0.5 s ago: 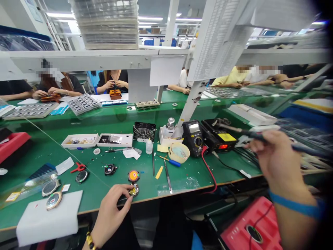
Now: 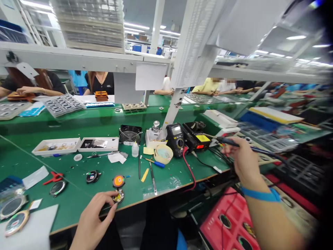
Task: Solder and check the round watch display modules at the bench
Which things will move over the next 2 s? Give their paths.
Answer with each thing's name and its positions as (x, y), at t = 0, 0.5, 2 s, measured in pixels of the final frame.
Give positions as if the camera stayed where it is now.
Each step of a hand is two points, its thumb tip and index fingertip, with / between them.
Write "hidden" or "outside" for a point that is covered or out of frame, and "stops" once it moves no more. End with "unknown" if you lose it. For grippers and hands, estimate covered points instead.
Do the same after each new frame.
right hand: (319, 133)/(313, 141) (306, 138)/(309, 139) (318, 134)/(315, 141)

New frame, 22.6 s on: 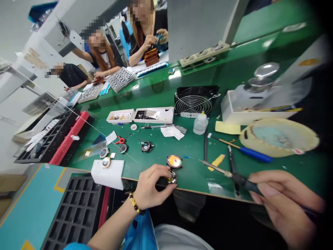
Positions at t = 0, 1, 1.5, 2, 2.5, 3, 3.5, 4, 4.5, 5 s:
soldering iron with dark handle: (252, 187) (312, 49) (260, 60) hidden hidden hidden hidden hidden hidden hidden
round watch module with gold circuit board: (172, 178) (202, 140) (202, 140) (174, 172) (174, 168) (174, 165) (172, 164) (171, 160) (171, 159) (176, 165)

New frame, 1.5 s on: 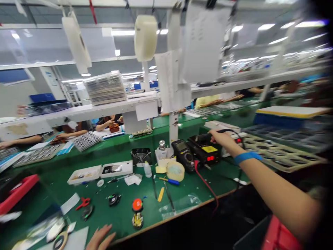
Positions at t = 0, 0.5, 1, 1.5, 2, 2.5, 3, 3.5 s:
round watch module with gold circuit board: (137, 220) outside outside outside outside outside (106, 248) outside
right hand: (295, 127)/(295, 130) (275, 164)/(272, 163) (224, 206)/(215, 203) (223, 207)/(215, 202) (223, 206)/(217, 201) (224, 205)/(217, 201) (226, 205)/(218, 200) (232, 207)/(222, 211)

